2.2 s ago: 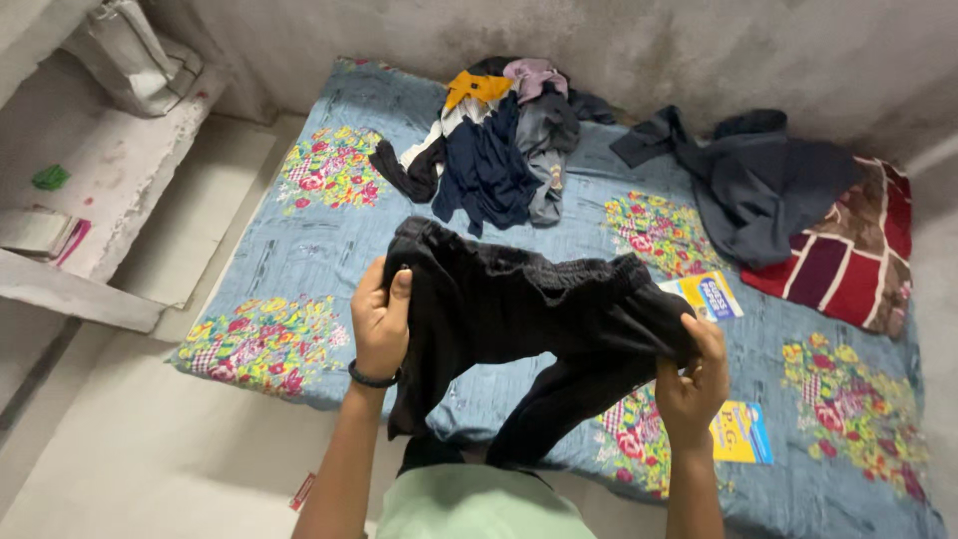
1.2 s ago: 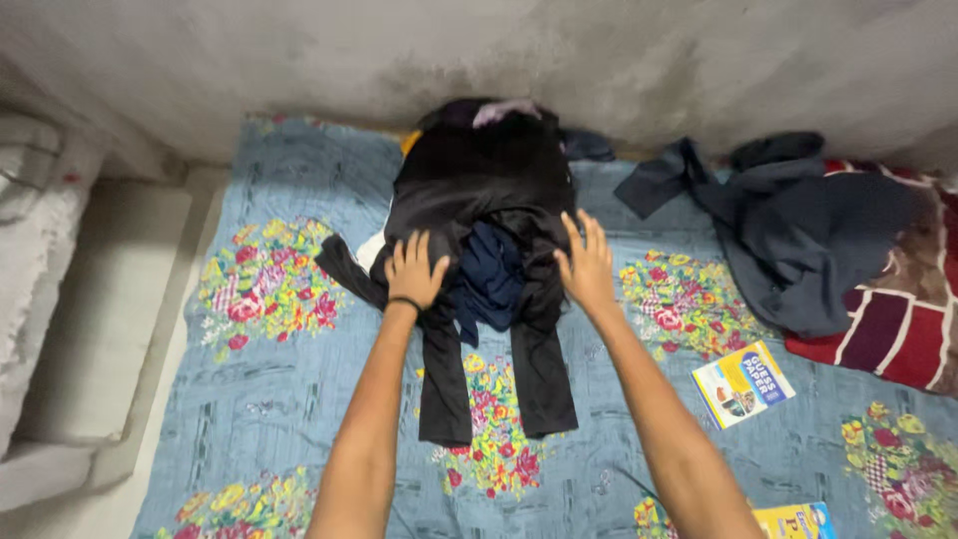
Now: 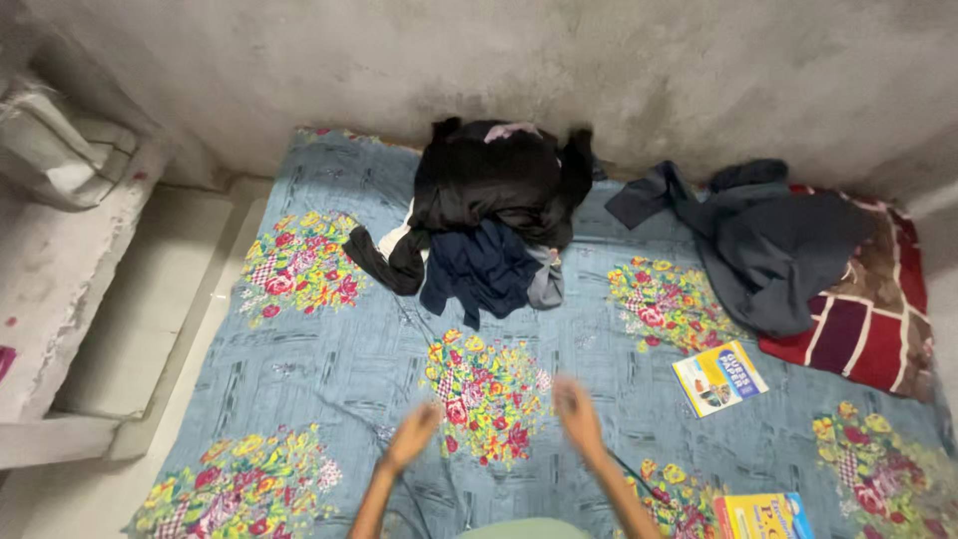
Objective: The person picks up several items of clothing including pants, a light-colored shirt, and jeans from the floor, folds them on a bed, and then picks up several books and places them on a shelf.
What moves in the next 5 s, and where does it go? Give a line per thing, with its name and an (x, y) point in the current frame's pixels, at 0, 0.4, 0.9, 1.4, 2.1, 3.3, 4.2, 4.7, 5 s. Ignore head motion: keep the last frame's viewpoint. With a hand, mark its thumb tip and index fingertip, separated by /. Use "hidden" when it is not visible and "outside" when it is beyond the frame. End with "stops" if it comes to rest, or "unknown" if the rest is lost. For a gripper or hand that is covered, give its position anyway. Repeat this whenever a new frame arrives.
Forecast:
left hand: (445, 409)/(446, 405) (432, 479)/(412, 448) outside/(350, 525) outside outside outside outside outside outside
right hand: (556, 394)/(555, 379) (560, 478)/(570, 439) (500, 532)/(506, 482) outside outside outside outside outside outside

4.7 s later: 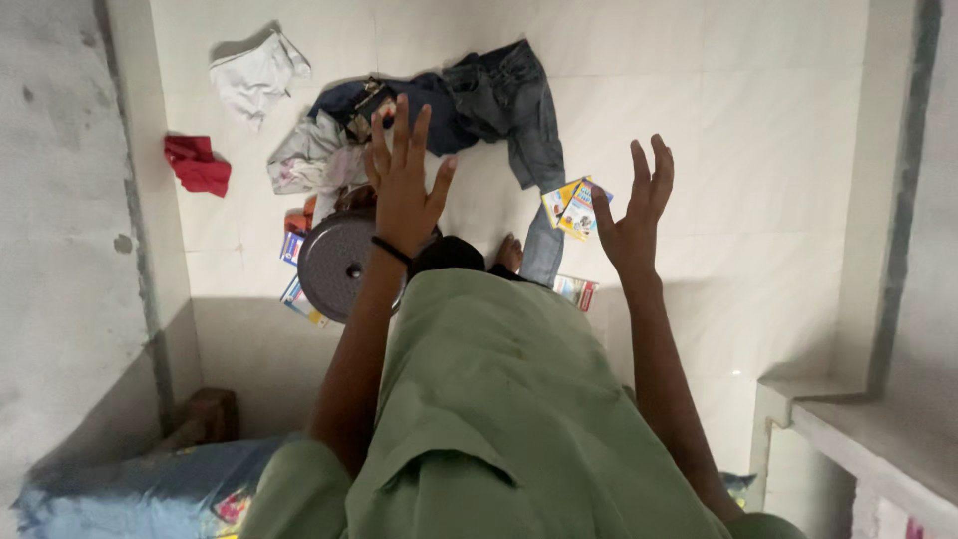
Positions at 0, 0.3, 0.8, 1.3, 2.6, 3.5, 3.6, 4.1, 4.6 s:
grey faded jeans: (509, 102) (509, 102) (509, 102) (509, 102) (519, 90) outside outside outside outside
left hand: (451, 166)/(423, 116) (445, 120)/(417, 70) (460, 19)/outside (445, 93)/(433, 67) (474, 99)/(466, 88) outside outside outside outside
right hand: (595, 191)/(634, 145) (586, 155)/(622, 110) (561, 29)/outside (543, 83)/(562, 47) (541, 112)/(545, 111) outside outside outside outside

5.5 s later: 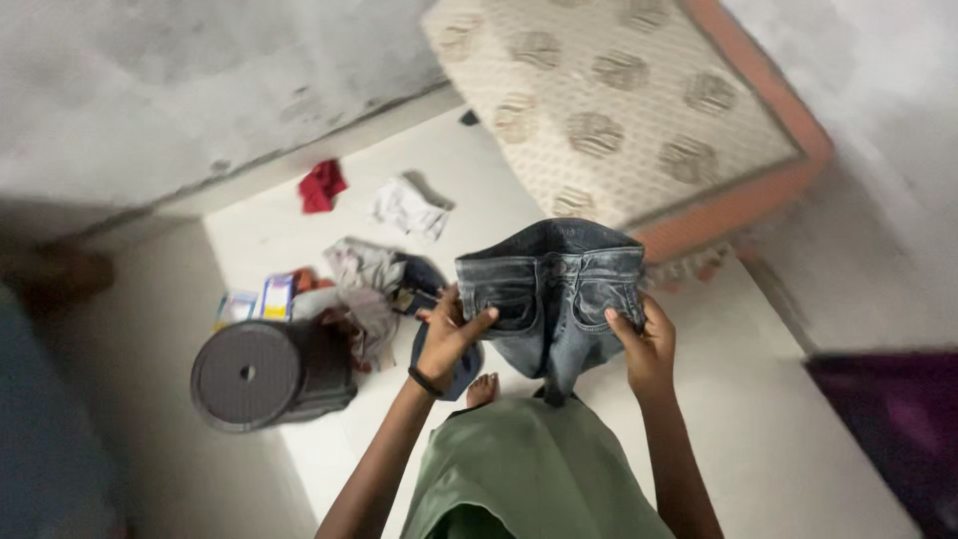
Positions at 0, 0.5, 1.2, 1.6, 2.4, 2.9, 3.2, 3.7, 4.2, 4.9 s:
grey faded jeans: (551, 299) (467, 288) (383, 381) (340, 494) outside outside outside outside outside outside
left hand: (492, 314)/(484, 287) (443, 347)/(430, 341) (367, 537)/(337, 536) outside outside outside outside outside outside unknown
right hand: (611, 317)/(614, 306) (534, 269)/(529, 255) (429, 308)/(407, 291) (344, 446)/(316, 439) outside outside outside outside outside unknown

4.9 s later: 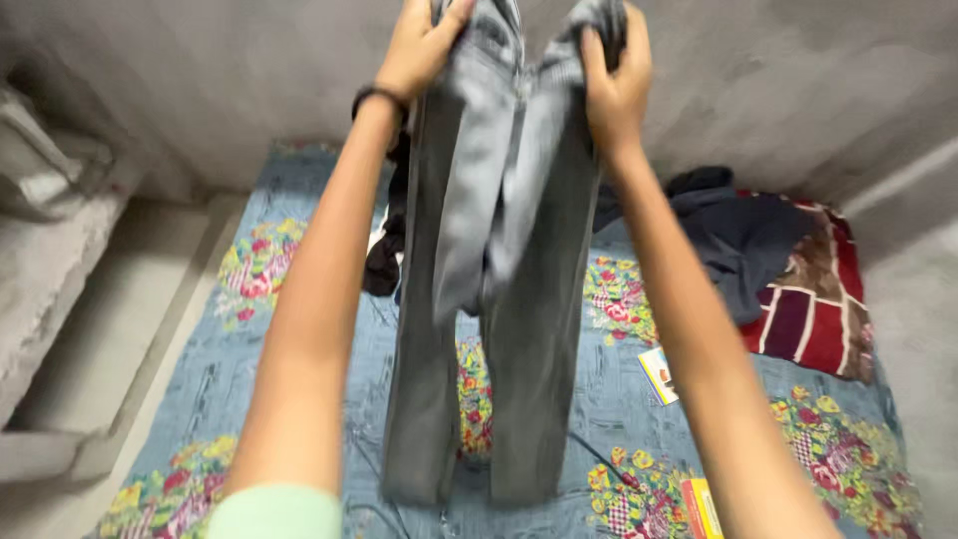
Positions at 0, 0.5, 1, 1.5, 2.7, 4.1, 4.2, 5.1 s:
grey faded jeans: (501, 195) (479, 235) (475, 249) (477, 207) (477, 207) hidden hidden hidden
left hand: (473, 1)/outside (428, 399)/(385, 379) (458, 384)/(447, 376) (464, 279)/(472, 269) outside outside outside outside
right hand: (585, 37)/(602, 14) (526, 376)/(561, 365) (500, 373)/(499, 373) (607, 279)/(573, 283) (406, 533)/(383, 488) outside outside outside

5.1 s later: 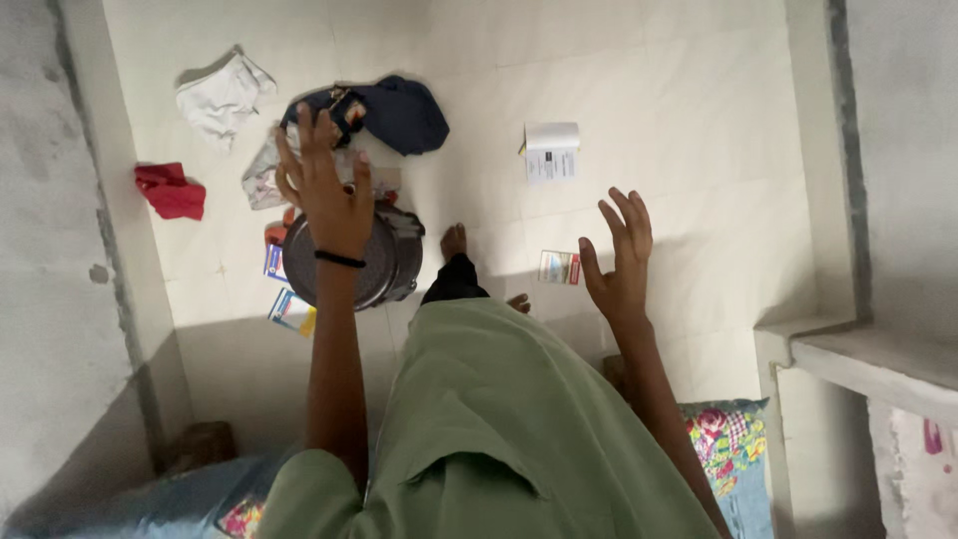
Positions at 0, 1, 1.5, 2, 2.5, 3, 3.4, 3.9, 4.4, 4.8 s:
navy blue trousers: (398, 115) (398, 115) (398, 115) (398, 115) (398, 115) (398, 115) (420, 125) (373, 91) outside outside
left hand: (359, 151)/(323, 114) (326, 111)/(291, 70) (298, 40)/(245, 10) outside (357, 65)/(318, 46) (403, 132)/(378, 131) (421, 147)/(407, 158) (376, 71)/(378, 84) outside outside
right hand: (584, 239)/(600, 206) (465, 79)/(461, 33) outside outside outside (416, 67)/(404, 36) (437, 113)/(428, 82) (423, 87)/(420, 98) (368, 18)/(370, 37) outside

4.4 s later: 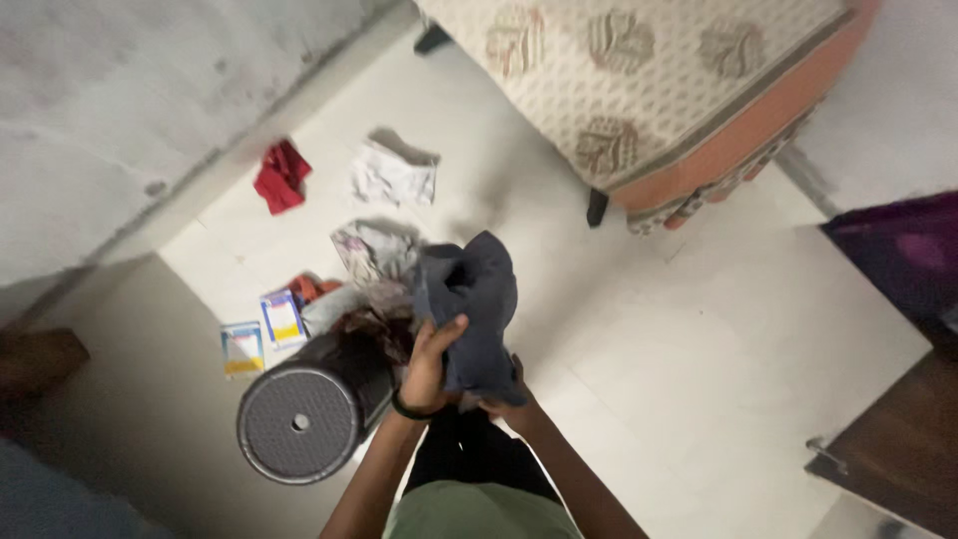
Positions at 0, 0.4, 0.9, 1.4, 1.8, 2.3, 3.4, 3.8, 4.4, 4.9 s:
navy blue trousers: (473, 311) (475, 306) (478, 308) (507, 283) (500, 294) (419, 327) (425, 310) (434, 316) (469, 313) (435, 307)
left hand: (459, 322)/(468, 300) (372, 298)/(387, 290) (302, 314)/(324, 293) (383, 324)/(368, 312) (429, 348)/(382, 318) outside (458, 330)/(450, 313) (459, 310)/(457, 310) (485, 373)/(474, 353) (429, 415)/(362, 388)
right hand: (499, 359)/(491, 352) (559, 328)/(550, 316) (637, 272)/(637, 289) (610, 202)/(611, 213) (531, 250)/(542, 192) (482, 317)/(485, 268) (489, 316)/(486, 315) (514, 319)/(517, 319) (492, 297)/(484, 300) (456, 291)/(444, 274)

